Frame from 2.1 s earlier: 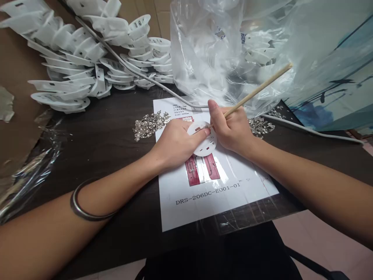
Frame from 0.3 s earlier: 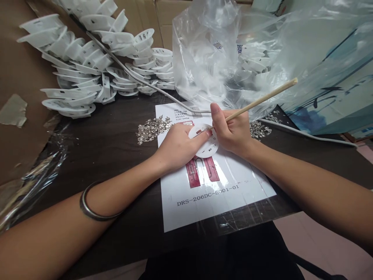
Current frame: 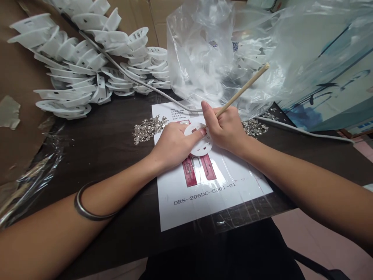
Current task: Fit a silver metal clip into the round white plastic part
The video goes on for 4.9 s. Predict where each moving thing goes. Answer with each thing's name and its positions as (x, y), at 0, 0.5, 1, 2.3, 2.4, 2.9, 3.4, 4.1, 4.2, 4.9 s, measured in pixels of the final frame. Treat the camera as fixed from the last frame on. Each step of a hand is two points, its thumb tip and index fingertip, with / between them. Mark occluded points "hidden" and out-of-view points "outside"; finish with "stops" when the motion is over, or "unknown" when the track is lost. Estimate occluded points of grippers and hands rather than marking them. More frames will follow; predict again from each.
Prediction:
round white plastic part: (198, 139) (201, 140) (202, 139) (206, 150) (205, 150) (206, 150) (202, 143) (200, 138) stops
wooden stick: (238, 95) (249, 98) (262, 95) (227, 122) (224, 120) (242, 107) (260, 97) (264, 94) (262, 95) (261, 95)
left hand: (206, 132)/(189, 144) (210, 132)/(193, 146) (211, 126)/(196, 144) (212, 143)/(192, 155) (211, 142)/(191, 155) (212, 141)/(191, 155) (211, 133)/(192, 149) (210, 128)/(193, 143) (210, 128)/(193, 143) (211, 126)/(201, 142)
right hand: (201, 104)/(221, 128) (210, 99)/(223, 128) (220, 90)/(228, 128) (199, 115)/(226, 139) (199, 115)/(226, 138) (201, 114)/(225, 138) (209, 102)/(225, 135) (222, 93)/(229, 130) (216, 95)/(226, 131) (215, 98)/(225, 131)

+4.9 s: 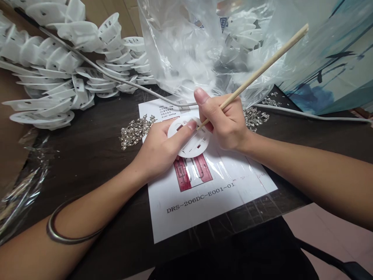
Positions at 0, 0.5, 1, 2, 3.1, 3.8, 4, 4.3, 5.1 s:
round white plastic part: (189, 137) (188, 140) (189, 142) (191, 143) (194, 145) (193, 144) (192, 142) (191, 142) (189, 144)
wooden stick: (252, 78) (242, 82) (229, 81) (211, 101) hidden (229, 97) (226, 83) (227, 88) (263, 98)
left hand: (198, 123)/(189, 142) (198, 131)/(193, 144) (197, 133)/(193, 146) (195, 136)/(188, 148) (200, 139)/(193, 150) (201, 134)/(194, 148) (200, 134)/(193, 145) (200, 133)/(187, 148) (201, 131)/(183, 152)
right hand: (193, 89)/(214, 128) (182, 103)/(211, 136) (180, 110)/(206, 138) (177, 117)/(208, 141) unknown

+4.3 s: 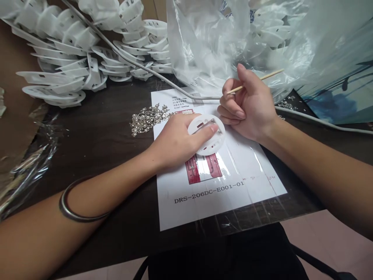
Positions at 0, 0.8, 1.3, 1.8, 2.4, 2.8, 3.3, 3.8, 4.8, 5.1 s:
round white plastic part: (207, 135) (205, 136) (206, 136) (204, 134) (206, 129) (203, 131) (202, 128) (202, 127) (203, 130) (203, 131)
wooden stick: (254, 82) (285, 98) (292, 83) (290, 54) (301, 71) (293, 81) (243, 117) (270, 97) (262, 101) (263, 102)
silver metal clip: hidden (256, 113) (251, 100) (221, 95) (225, 98) (222, 111) (221, 128) (222, 118) (217, 120) (217, 122)
left hand: (217, 126)/(202, 140) (220, 124)/(198, 143) (221, 123)/(201, 143) (219, 120)/(204, 139) (212, 104)/(205, 131) (215, 117)/(211, 132) (216, 116)/(209, 131) (218, 120)/(211, 128) (217, 117)/(207, 132) (218, 118)/(206, 133)
right hand: (235, 62)/(232, 96) (259, 114)/(261, 117) (249, 104)/(257, 106) (216, 100)/(227, 99) (229, 97)/(233, 99) (222, 116)/(223, 109) (223, 132)/(220, 134) (223, 120)/(219, 122) (215, 129)/(218, 123) (215, 130)/(219, 126)

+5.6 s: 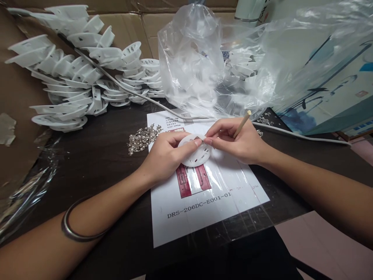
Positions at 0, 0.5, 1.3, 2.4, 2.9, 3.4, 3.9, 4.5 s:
round white plastic part: (194, 150) (196, 145) (197, 131) (194, 138) (195, 139) (194, 140) (194, 141) (195, 144)
wooden stick: (241, 126) (262, 152) (255, 146) (211, 141) (211, 142) (214, 143) (213, 145) (214, 147)
left hand: (203, 141)/(194, 156) (209, 147)/(210, 142) (209, 142)/(205, 124) (211, 152)/(199, 122) (211, 150)/(200, 125) (211, 151)/(200, 126) (211, 151)/(201, 126) (209, 153)/(202, 129)
right hand: (202, 148)/(206, 144) (209, 145)/(206, 146) (210, 136)/(209, 137) (210, 145)/(210, 145) (210, 145)/(210, 146) (208, 148)/(210, 151) (207, 151)/(212, 155) (205, 152)/(214, 157)

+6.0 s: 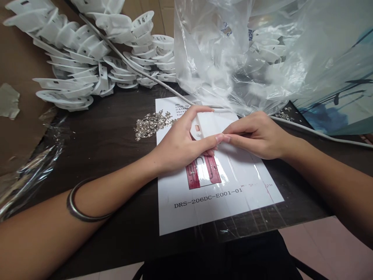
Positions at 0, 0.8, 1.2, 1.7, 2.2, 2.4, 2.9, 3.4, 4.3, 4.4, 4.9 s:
round white plastic part: (206, 130) (207, 128) (207, 126) (207, 129) (207, 130) (207, 131) (207, 130) (208, 132) (210, 140) stops
wooden stick: (226, 136) (226, 137) (225, 136) (228, 136) (227, 138) (223, 141) (221, 142) (222, 138) (230, 154) (232, 156) (223, 140)
left hand: (227, 140)/(215, 114) (228, 139)/(217, 113) (225, 138)/(218, 109) (228, 138)/(216, 114) (226, 141)/(216, 116) (225, 138)/(218, 117) (221, 125)/(218, 114) (220, 122)/(219, 118) (218, 133)/(223, 128) (219, 132)/(223, 128) (217, 125)/(222, 130)
right hand: (221, 140)/(225, 148) (219, 142)/(232, 150) (219, 140)/(236, 150) (221, 140)/(239, 149) (221, 141)/(236, 150) (219, 146)/(234, 152) (220, 144)/(231, 152) (220, 142)/(231, 151) (226, 163)/(231, 164) (229, 163)/(233, 164) (223, 144)/(236, 152)

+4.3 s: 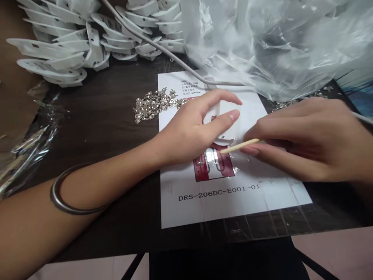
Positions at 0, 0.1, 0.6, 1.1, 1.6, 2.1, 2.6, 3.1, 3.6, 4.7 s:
round white plastic part: (224, 124) (226, 124) (224, 124) (225, 123) (226, 121) (224, 121) (224, 121) (223, 126) (223, 131) (223, 117)
wooden stick: (251, 143) (254, 146) (242, 124) (245, 115) (247, 116) (244, 116) (242, 120) (242, 125) (241, 127) (242, 124)
left hand: (238, 114)/(242, 108) (238, 113)/(243, 109) (237, 103)/(242, 111) (241, 97)/(242, 111) (244, 94)/(240, 108) (246, 93)/(241, 109) (244, 94)/(240, 108) (238, 101)/(244, 113) (240, 105)/(243, 119) (235, 84)/(238, 100)
right hand: (247, 154)/(250, 155) (252, 154)/(253, 155) (243, 129)/(256, 141) (248, 120)/(257, 136) (251, 121)/(248, 135) (248, 120)/(251, 135) (246, 123)/(252, 136) (243, 130)/(261, 142) (242, 131)/(257, 143) (249, 124)/(249, 138)

